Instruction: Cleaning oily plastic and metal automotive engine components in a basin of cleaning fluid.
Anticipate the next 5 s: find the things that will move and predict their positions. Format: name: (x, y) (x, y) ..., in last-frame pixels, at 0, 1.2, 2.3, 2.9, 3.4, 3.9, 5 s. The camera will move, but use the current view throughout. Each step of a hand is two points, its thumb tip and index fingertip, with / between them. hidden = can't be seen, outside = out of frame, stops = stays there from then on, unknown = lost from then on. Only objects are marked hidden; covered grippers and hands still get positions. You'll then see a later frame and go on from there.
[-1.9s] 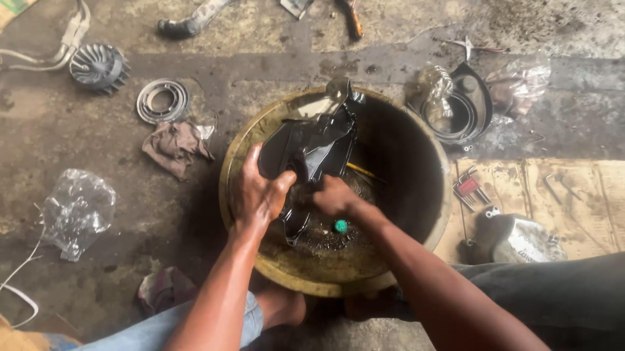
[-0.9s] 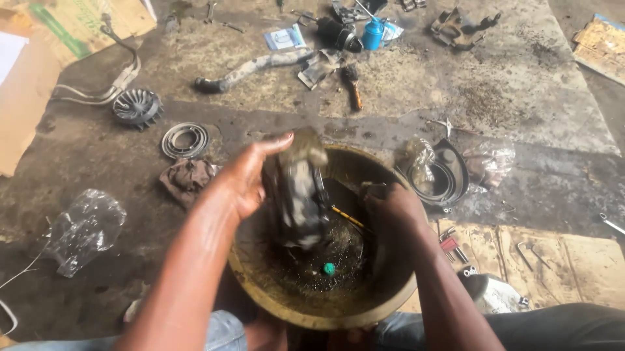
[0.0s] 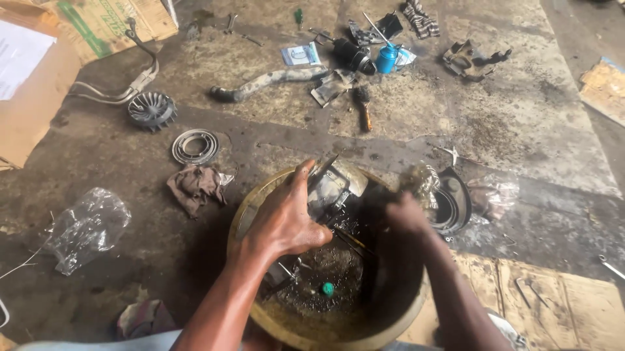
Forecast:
black engine fan housing: (327, 200) (348, 213) (342, 216) (288, 232) (287, 235) (286, 229) (353, 219)
dark scrubbing pad: (383, 213) (383, 203) (382, 201) (363, 199) (368, 206) (364, 194) (392, 189)
left hand: (322, 237)/(303, 159) (337, 228)/(337, 178) (354, 245)/(347, 187) (358, 229)/(351, 189) (354, 235)/(351, 190) (357, 229)/(348, 185) (359, 246)/(356, 191)
right hand: (373, 207)/(364, 201) (370, 217)/(374, 202) (372, 207)/(371, 196) (356, 212)/(363, 198) (367, 223)/(365, 206) (362, 214)/(357, 202) (380, 198)/(377, 194)

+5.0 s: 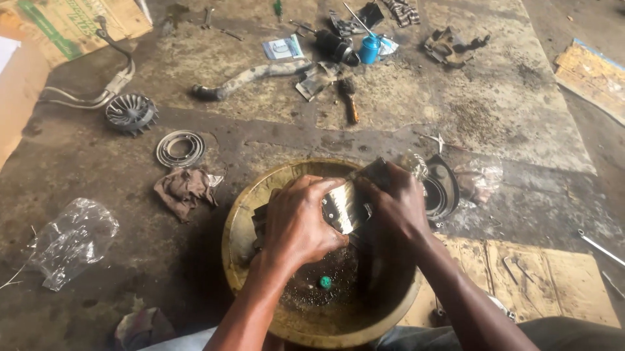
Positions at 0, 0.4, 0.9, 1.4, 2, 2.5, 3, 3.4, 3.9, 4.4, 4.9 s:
black engine fan housing: (334, 210) (320, 214) (313, 212) (315, 220) (313, 218) (312, 218) (313, 211) (298, 198) (290, 238) (319, 241) (314, 241)
dark scrubbing pad: (371, 177) (368, 194) (341, 196) (335, 190) (340, 191) (341, 198) (354, 203) (348, 189) (338, 199) (356, 181) (333, 214)
left hand: (342, 236)/(336, 182) (322, 248)/(326, 188) (302, 236)/(302, 181) (311, 241)/(309, 195) (314, 243)/(306, 197) (314, 244)/(307, 190) (319, 232)/(307, 185) (317, 216)/(277, 158) (281, 191)/(273, 172) (285, 231)/(321, 149) (319, 269)/(302, 188)
right hand: (360, 187)/(356, 184) (360, 197)/(360, 194) (332, 205)/(341, 191) (327, 211)/(324, 205) (332, 201)/(332, 195) (337, 201)/(336, 197) (348, 204)/(347, 201) (344, 189)/(343, 180) (329, 205)/(333, 196) (346, 197)/(347, 185) (330, 223)/(333, 212)

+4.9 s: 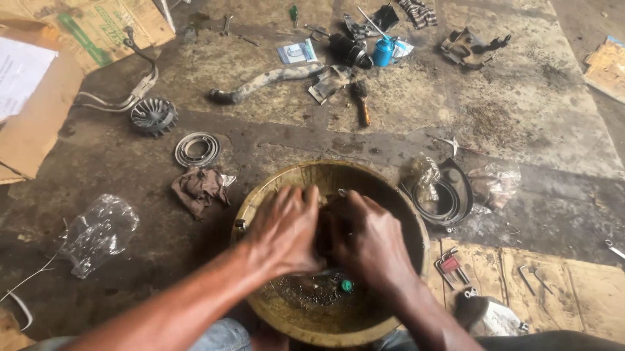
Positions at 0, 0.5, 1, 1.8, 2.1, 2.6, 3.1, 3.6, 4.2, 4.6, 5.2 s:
black engine fan housing: (320, 234) (325, 233) (328, 239) (327, 227) (328, 221) (317, 214) (319, 216) (330, 232) (328, 231) (324, 238) (322, 233)
dark scrubbing pad: (337, 207) (340, 217) (339, 217) (346, 211) (353, 207) (336, 216) (357, 200) (349, 189) (363, 190) (347, 193) (352, 185)
left hand: (324, 262)/(308, 181) (334, 268)/(310, 186) (345, 266)/(320, 191) (332, 250)/(307, 187) (336, 263)/(304, 189) (317, 238)/(293, 176) (322, 245)/(299, 177) (339, 257)/(310, 183) (319, 259)/(309, 193) (306, 257)/(304, 194) (304, 254)/(300, 189)
right hand: (334, 215)/(338, 205) (341, 223)/(343, 220) (348, 216)/(351, 210) (344, 220)/(344, 215) (353, 218)/(356, 201) (338, 217)/(341, 207) (350, 206)/(347, 202) (349, 190)/(351, 184) (350, 201)/(353, 199) (342, 200)/(347, 201) (346, 191)/(348, 187)

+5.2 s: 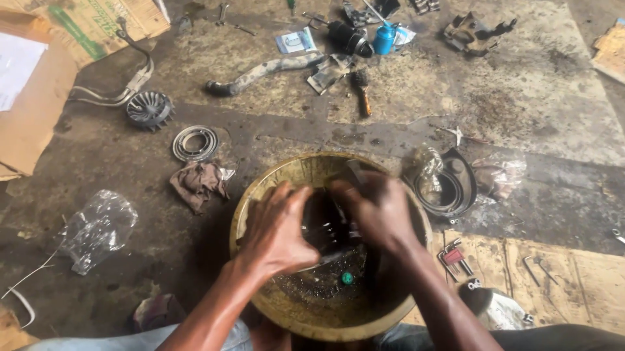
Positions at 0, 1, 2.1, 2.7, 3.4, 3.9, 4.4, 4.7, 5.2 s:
black engine fan housing: (320, 229) (317, 239) (300, 234) (302, 236) (294, 237) (299, 237) (294, 237) (277, 232) (276, 227)
dark scrubbing pad: (350, 179) (345, 186) (341, 197) (361, 205) (345, 214) (379, 212) (364, 209) (346, 230) (337, 197)
left hand: (301, 250)/(298, 184) (292, 248)/(292, 179) (281, 228)/(262, 187) (275, 239)/(267, 197) (272, 237)/(262, 196) (271, 242)/(265, 199) (267, 231)/(259, 196) (245, 215)/(213, 188) (247, 203)/(217, 197)
right hand: (344, 186)/(347, 182) (334, 189)/(342, 195) (336, 199)/(333, 196) (358, 199)/(361, 206) (343, 214)/(343, 205) (372, 211)/(375, 205) (357, 210)/(364, 213) (341, 227)/(342, 221) (339, 208)/(344, 201)

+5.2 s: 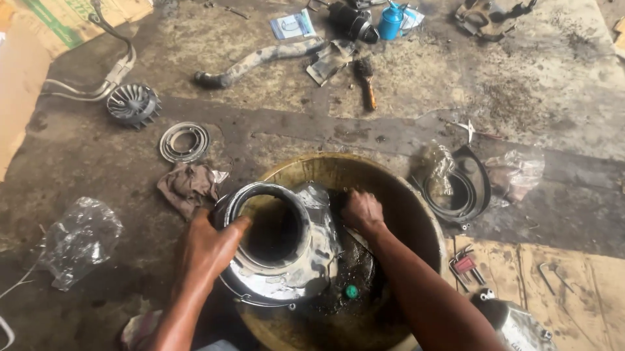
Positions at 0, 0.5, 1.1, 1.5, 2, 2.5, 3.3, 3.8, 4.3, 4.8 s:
black engine fan housing: (278, 244) (276, 240) (282, 249) (278, 247) (291, 242) (285, 257) (290, 254) (289, 247) stops
dark scrubbing pad: (344, 200) (326, 189) (335, 239) (310, 280) (268, 282) (328, 283) (367, 243) (345, 205) (354, 214) (349, 198)
left hand: (246, 219)/(212, 211) (245, 233)/(221, 212) (247, 243)/(221, 219) (241, 236)/(236, 235) (254, 238)/(243, 241) (255, 244)/(243, 247) (255, 243)/(244, 254) (255, 238)/(241, 249) (249, 233)/(241, 239) (249, 233)/(238, 241)
right hand: (346, 212)/(351, 204) (323, 182)/(332, 173) (332, 232)/(345, 227) (319, 272)/(320, 266) (270, 288)/(276, 277) (328, 277)/(337, 275) (362, 240)/(367, 239) (343, 204)/(350, 204) (360, 214)/(367, 215) (356, 204)/(356, 200)

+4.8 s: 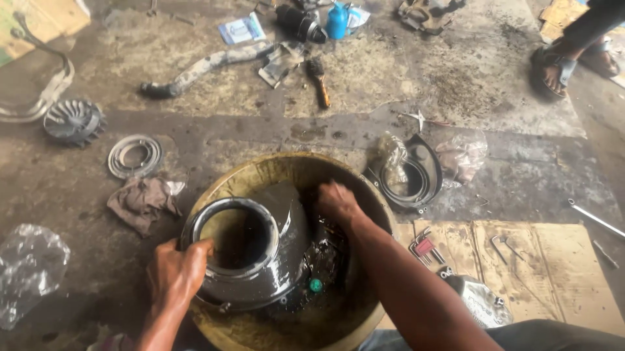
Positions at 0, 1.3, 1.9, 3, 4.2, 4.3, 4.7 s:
black engine fan housing: (249, 249) (249, 248) (249, 243) (261, 231) (261, 219) (262, 213) (256, 215)
dark scrubbing pad: (314, 197) (332, 229) (347, 204) (283, 237) (249, 273) (242, 259) (232, 278)
left hand: (208, 242)/(199, 252) (207, 241)/(198, 251) (217, 236)/(200, 232) (230, 193)/(231, 225) (215, 189)/(220, 220) (217, 189)/(225, 228) (208, 193)/(227, 235)
right hand: (322, 202)/(322, 198) (336, 227)/(346, 228) (345, 217)/(350, 213) (267, 253)/(269, 243) (248, 295)/(237, 276) (240, 285)/(238, 268) (234, 305)/(223, 283)

